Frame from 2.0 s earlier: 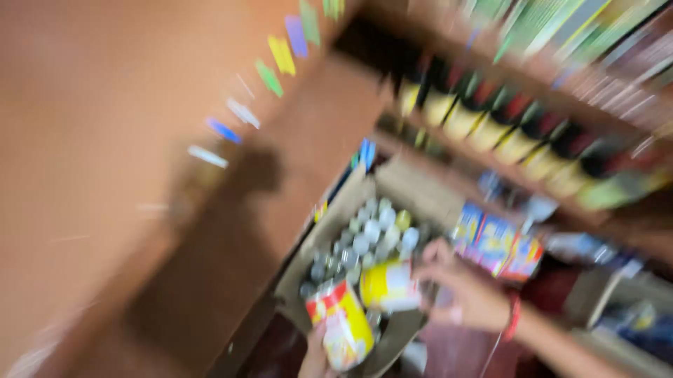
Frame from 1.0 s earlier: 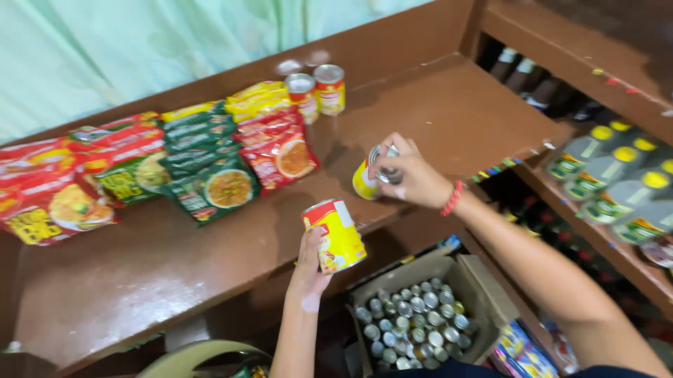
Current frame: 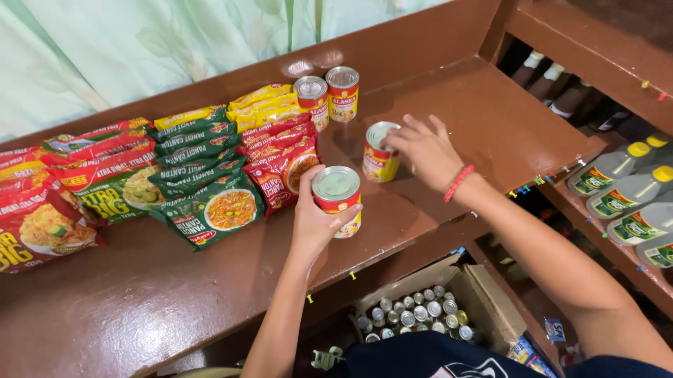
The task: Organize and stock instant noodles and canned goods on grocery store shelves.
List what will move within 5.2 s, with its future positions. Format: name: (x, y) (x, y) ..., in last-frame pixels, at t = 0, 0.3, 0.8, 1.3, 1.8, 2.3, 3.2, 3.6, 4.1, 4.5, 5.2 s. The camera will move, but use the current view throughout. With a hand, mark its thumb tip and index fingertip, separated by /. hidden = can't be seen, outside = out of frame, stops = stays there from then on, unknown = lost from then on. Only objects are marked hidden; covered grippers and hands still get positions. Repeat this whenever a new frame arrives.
red and yellow Alaska milk can: (382, 153) (383, 149) (344, 125) (337, 122) (337, 119) (333, 121) (353, 107) (353, 107) (353, 107) (353, 107) hidden
red and yellow Alaska milk can: (339, 201) (344, 196) (357, 200) (357, 197) (360, 194) (362, 195) (392, 157) (384, 110) (381, 107) (381, 108) hidden
left hand: (361, 210)/(326, 169) (366, 209)/(333, 169) (379, 223)/(345, 177) (380, 220)/(345, 175) (380, 216)/(346, 172) (383, 216)/(348, 171) (400, 171)/(368, 138) (354, 145)/(351, 110) (358, 143)/(356, 116) (388, 172)/(402, 144) (460, 370)/(465, 360)
right hand: (405, 158)/(388, 141) (380, 164)/(389, 138) (362, 134)/(337, 112) (349, 134)/(332, 112) (339, 126)/(345, 114) (339, 128)/(344, 119) (381, 185)/(397, 133) (371, 131)/(393, 86) (368, 125)/(388, 84) (405, 150)/(419, 113) (549, 352)/(536, 337)

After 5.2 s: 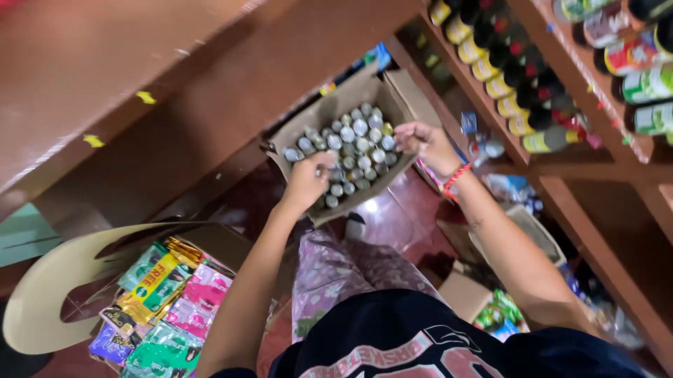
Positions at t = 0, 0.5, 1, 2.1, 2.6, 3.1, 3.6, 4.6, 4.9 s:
green Fresca tuna can: hidden hidden (368, 179) (350, 176) (342, 179) (343, 176) (356, 179) (300, 26) outside
green Fresca tuna can: hidden hidden hidden hidden (381, 145) (384, 159) (391, 178) (392, 6) outside
left hand: (325, 170)/(331, 161) (333, 210)/(336, 206) (335, 203)/(338, 194) (358, 181)/(351, 172) (333, 169)/(346, 175) (332, 165)/(347, 168) (343, 161)/(364, 165) (289, 7)/(310, 6) outside
right hand: (406, 145)/(397, 133) (396, 202)/(387, 192) (371, 185)/(367, 178) (359, 164)/(355, 157) (383, 163)/(373, 151) (389, 168)/(399, 148) (406, 176)/(398, 151) (393, 26)/outside outside

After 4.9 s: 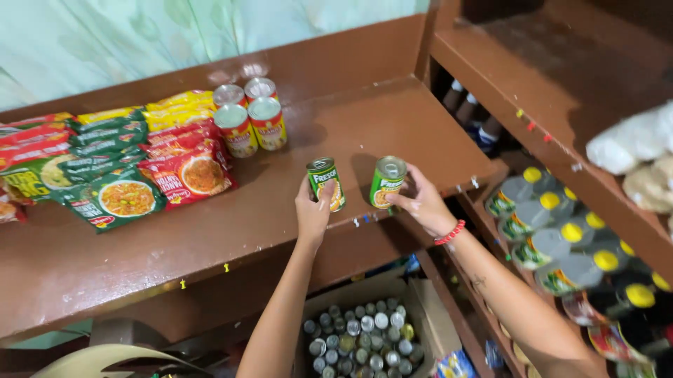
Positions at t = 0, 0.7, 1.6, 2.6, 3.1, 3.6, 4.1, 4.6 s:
green Fresca tuna can: (326, 185) (316, 171) (298, 183) (298, 182) (290, 177) (293, 182) (292, 178) (298, 183)
green Fresca tuna can: (387, 183) (327, 132) (317, 156) (317, 153) (314, 140) (290, 117) (284, 110) (277, 105)
left hand: (331, 181)/(325, 172) (324, 173)/(308, 160) (311, 187)/(293, 174) (313, 184)/(295, 172) (305, 181)/(283, 166) (305, 186)/(285, 171) (304, 181)/(285, 166) (309, 184)/(286, 168)
right hand: (386, 198)/(390, 165) (325, 145)/(328, 120) (320, 172)/(325, 159) (324, 166)/(326, 150) (308, 158)/(317, 138) (287, 127)/(299, 110) (292, 128)/(299, 103) (307, 202)/(298, 170)

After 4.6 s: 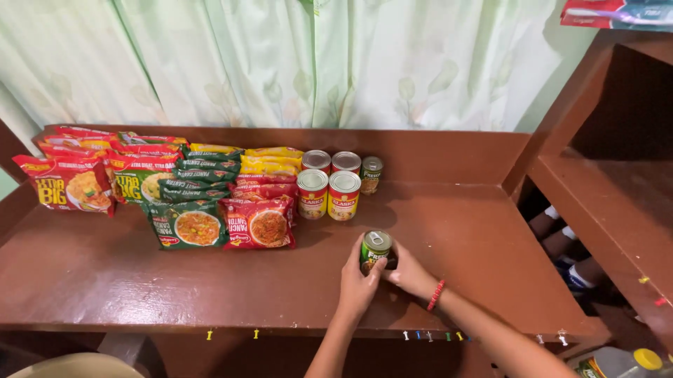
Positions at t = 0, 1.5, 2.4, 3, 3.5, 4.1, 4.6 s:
green Fresca tuna can: (375, 254) (366, 181) (378, 196) stops
left hand: (385, 257)/(364, 232) (370, 247)/(355, 228) (413, 296)/(414, 280) outside outside outside outside
right hand: (374, 273)/(374, 236) (366, 194)/(376, 185) (470, 306)/(458, 289) outside outside outside outside

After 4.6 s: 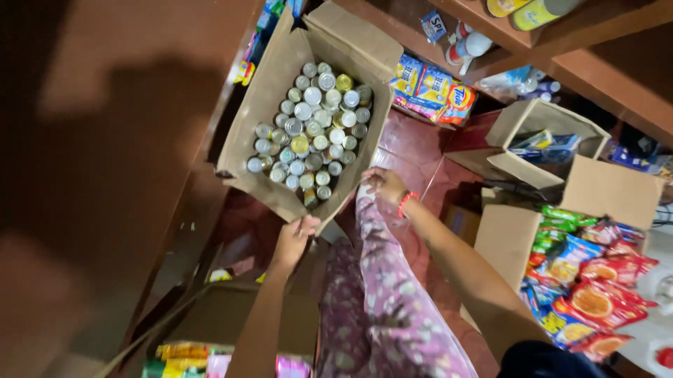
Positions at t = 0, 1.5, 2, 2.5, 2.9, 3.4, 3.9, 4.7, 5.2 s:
green Fresca tuna can: hidden (348, 125) (319, 159) (308, 170) (295, 169) (280, 167) (193, 177) outside outside
green Fresca tuna can: hidden hidden hidden (327, 105) (319, 111) (292, 150) (99, 227) outside outside
left hand: (309, 221)/(316, 223) (311, 181)/(311, 170) (328, 162)/(321, 151) (296, 163)/(303, 162) (283, 160)/(300, 160) (259, 149)/(291, 144) (149, 167)/(195, 140) outside outside
right hand: (374, 186)/(363, 177) (347, 137)/(340, 129) (332, 153)/(318, 143) (342, 126)/(329, 120) (343, 147)/(332, 139) (339, 200)/(330, 189) (269, 154)/(298, 125) outside outside

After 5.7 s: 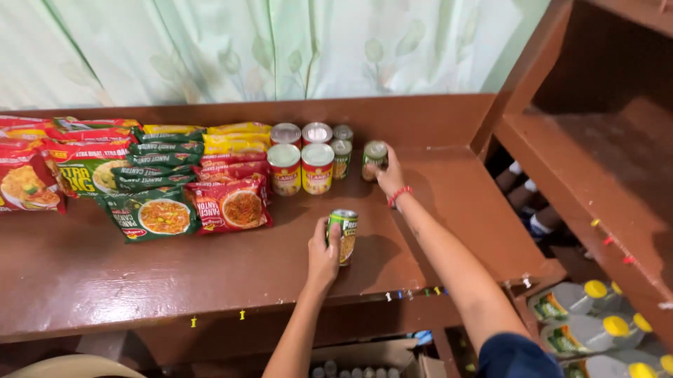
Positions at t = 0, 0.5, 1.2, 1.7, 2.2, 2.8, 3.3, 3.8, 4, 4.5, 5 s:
green Fresca tuna can: (342, 237) (339, 247) (342, 243) (344, 239) (371, 179) (365, 163) (363, 154) (363, 152) (360, 153) (367, 163) (367, 163)
green Fresca tuna can: (374, 161) (373, 167) (362, 152) (370, 140) stops
left hand: (335, 224)/(336, 221) (334, 233)/(334, 230) (332, 228)/(337, 226) (327, 226)/(323, 214) (333, 228)/(326, 215) (333, 220)/(326, 210) (331, 219)/(325, 208) (332, 219)/(327, 210) (331, 222)/(328, 212) (343, 223)/(340, 215) (383, 340)/(384, 328)
right hand: (368, 169)/(378, 146) (374, 176)/(388, 162) (363, 188)/(362, 160) (348, 245)/(346, 227) (361, 185)/(381, 164) (374, 189)/(370, 176) (366, 197)/(363, 168) (364, 197)/(361, 166) (363, 196)/(363, 166) (377, 227)/(371, 207) (412, 331)/(401, 326)

